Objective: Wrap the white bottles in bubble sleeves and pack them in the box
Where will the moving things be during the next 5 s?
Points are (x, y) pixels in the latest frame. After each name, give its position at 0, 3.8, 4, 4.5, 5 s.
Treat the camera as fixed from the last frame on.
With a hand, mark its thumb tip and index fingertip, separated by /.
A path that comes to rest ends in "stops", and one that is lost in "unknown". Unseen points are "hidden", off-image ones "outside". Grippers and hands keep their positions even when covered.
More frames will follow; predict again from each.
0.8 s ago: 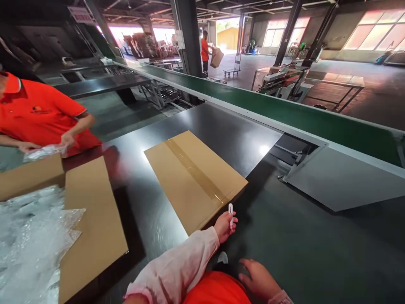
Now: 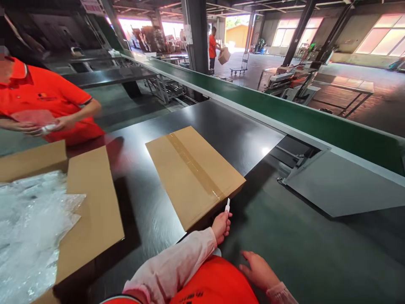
cardboard box of white bottles: (194, 176) (195, 156) (196, 160) (198, 159) (200, 165)
small white box cutter: (227, 207) (155, 145) (214, 141) hidden hidden
left hand: (228, 207)/(230, 216) (167, 146)/(169, 149) (213, 139)/(214, 143) (241, 142)/(238, 145) (230, 142)/(226, 145)
right hand: (242, 266)/(239, 253) (238, 146)/(244, 148) (238, 148)/(244, 149) (244, 149)/(245, 149) (244, 148)/(244, 148)

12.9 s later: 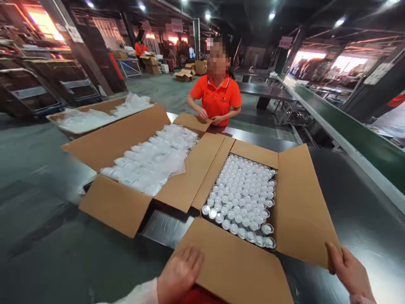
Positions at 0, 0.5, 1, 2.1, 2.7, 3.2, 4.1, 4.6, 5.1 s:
cardboard box of white bottles: (244, 203) (245, 201) (230, 187) stops
white bottle: hidden hidden hidden hidden (159, 177) (167, 191) (161, 188) (158, 186) (157, 182)
bubble wrap sleeve: hidden hidden hidden (245, 174) (196, 178) (184, 184) (174, 177) (164, 187) (165, 170)
left hand: (193, 268)/(202, 256) (210, 251)/(210, 249) (191, 237)/(195, 239) (206, 199)/(207, 198) (151, 162)/(164, 163) (164, 184)/(170, 185) unknown

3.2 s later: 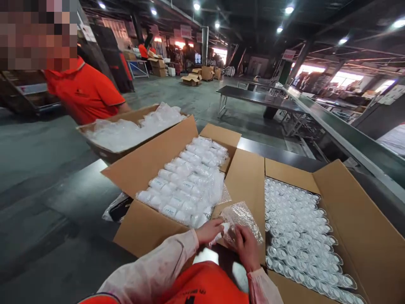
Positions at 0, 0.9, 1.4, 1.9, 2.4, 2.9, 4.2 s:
white bottle: (221, 231) (221, 230) (220, 230) (225, 228) (225, 244) (216, 241) (203, 217)
bubble wrap sleeve: (240, 222) (239, 219) (228, 231) (232, 211) (234, 225) (218, 235) (203, 217)
right hand: (237, 229)/(232, 226) (232, 247)/(223, 239) (238, 245)/(233, 214) (233, 229)/(234, 225) (232, 256)/(227, 235) (225, 249)/(224, 238) unknown

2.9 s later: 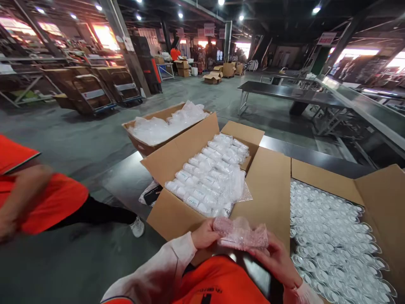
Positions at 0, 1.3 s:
white bottle: (238, 240) (224, 214)
bubble wrap sleeve: (240, 234) (224, 214)
left hand: (229, 239)/(233, 232) (233, 188)/(236, 185)

